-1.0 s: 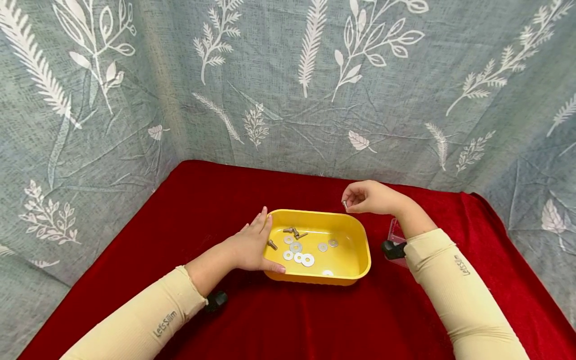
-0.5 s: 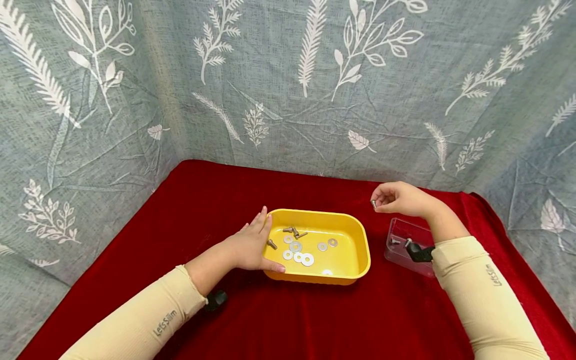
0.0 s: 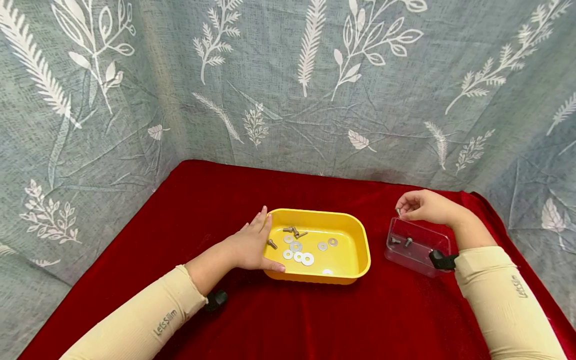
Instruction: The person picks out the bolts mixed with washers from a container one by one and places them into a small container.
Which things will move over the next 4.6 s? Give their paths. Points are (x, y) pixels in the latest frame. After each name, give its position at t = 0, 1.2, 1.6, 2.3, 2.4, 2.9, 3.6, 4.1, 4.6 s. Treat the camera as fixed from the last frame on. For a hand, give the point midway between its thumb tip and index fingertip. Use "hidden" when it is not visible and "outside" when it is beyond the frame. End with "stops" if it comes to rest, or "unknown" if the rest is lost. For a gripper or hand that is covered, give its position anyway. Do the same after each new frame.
short silver bolt: (399, 212) (400, 256) (400, 256) hidden hidden hidden hidden hidden hidden
right hand: (384, 214) (395, 219) (383, 212) (333, 202) (327, 204) (305, 214) (297, 233) (300, 237) (298, 245)

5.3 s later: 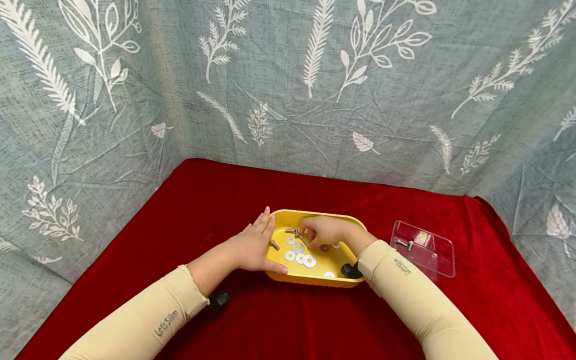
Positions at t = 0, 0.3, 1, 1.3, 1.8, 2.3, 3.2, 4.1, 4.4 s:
long thin silver bolt: (304, 242) (304, 242) (303, 242) (303, 243) (306, 228) (321, 218) (361, 207) (404, 213) (415, 220)
right hand: (294, 240) (294, 242) (294, 243) (294, 241) (297, 232) (309, 220) (347, 209) (389, 215) (399, 221)

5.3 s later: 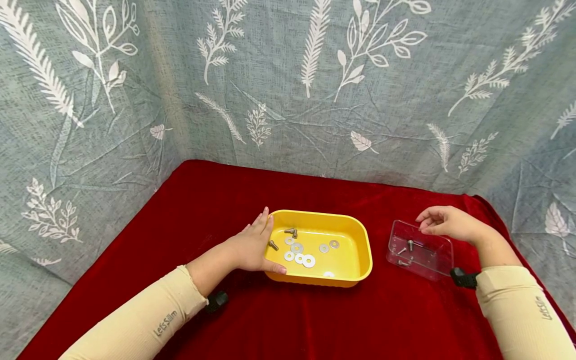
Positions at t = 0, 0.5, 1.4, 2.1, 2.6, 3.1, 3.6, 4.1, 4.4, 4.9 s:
right hand: (404, 226) (396, 216) (346, 201) (312, 208) (298, 219) (288, 231) (288, 235) (291, 240) stops

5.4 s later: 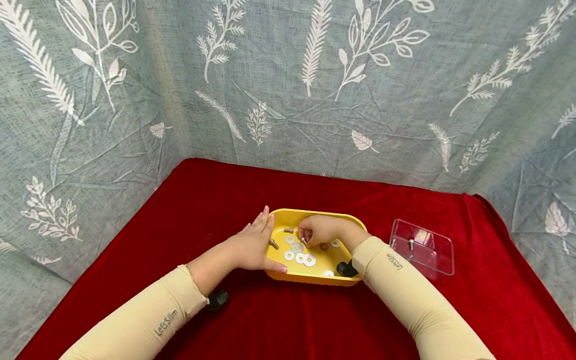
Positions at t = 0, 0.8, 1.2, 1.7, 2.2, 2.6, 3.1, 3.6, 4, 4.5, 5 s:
short thick silver bolt: (303, 241) (307, 227) (331, 212) (371, 207) (403, 215) (418, 225) (425, 232) (419, 256) (419, 256) (419, 256) hidden
right hand: (294, 242) (297, 229) (318, 215) (354, 209) (384, 217) (398, 226) (405, 231) (404, 229) (399, 222) (375, 213) (333, 211)

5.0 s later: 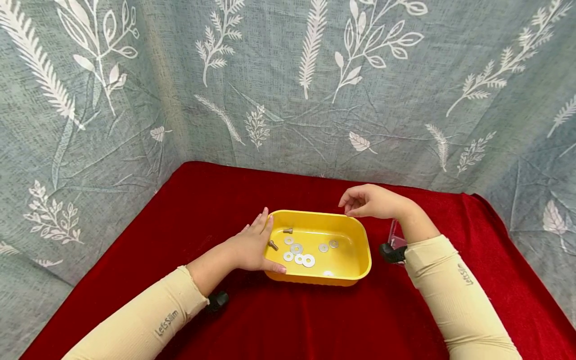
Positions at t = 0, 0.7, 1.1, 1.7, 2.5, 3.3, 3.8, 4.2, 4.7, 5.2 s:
thick silver bolt: (288, 231) (288, 231) (288, 231) (288, 231) (290, 234) (291, 241) (290, 243) (277, 237) (278, 232) (276, 241)
right hand: (331, 211) (292, 221) (285, 232) (283, 235) (280, 236) (283, 239) (282, 241) (277, 240) (274, 236) (274, 242)

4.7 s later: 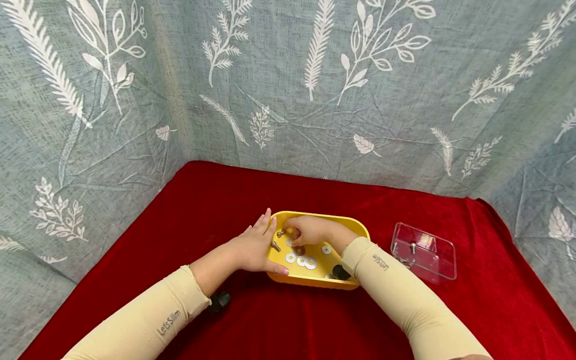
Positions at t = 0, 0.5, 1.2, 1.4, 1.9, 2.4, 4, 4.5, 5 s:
thick silver bolt: (281, 233) (279, 242) (278, 242) (278, 242) (280, 245) (285, 240) (359, 213) (390, 218) (408, 228)
right hand: (277, 236) (277, 243) (270, 242) (270, 243) (270, 245) (278, 240) (345, 214) (375, 220) (395, 228)

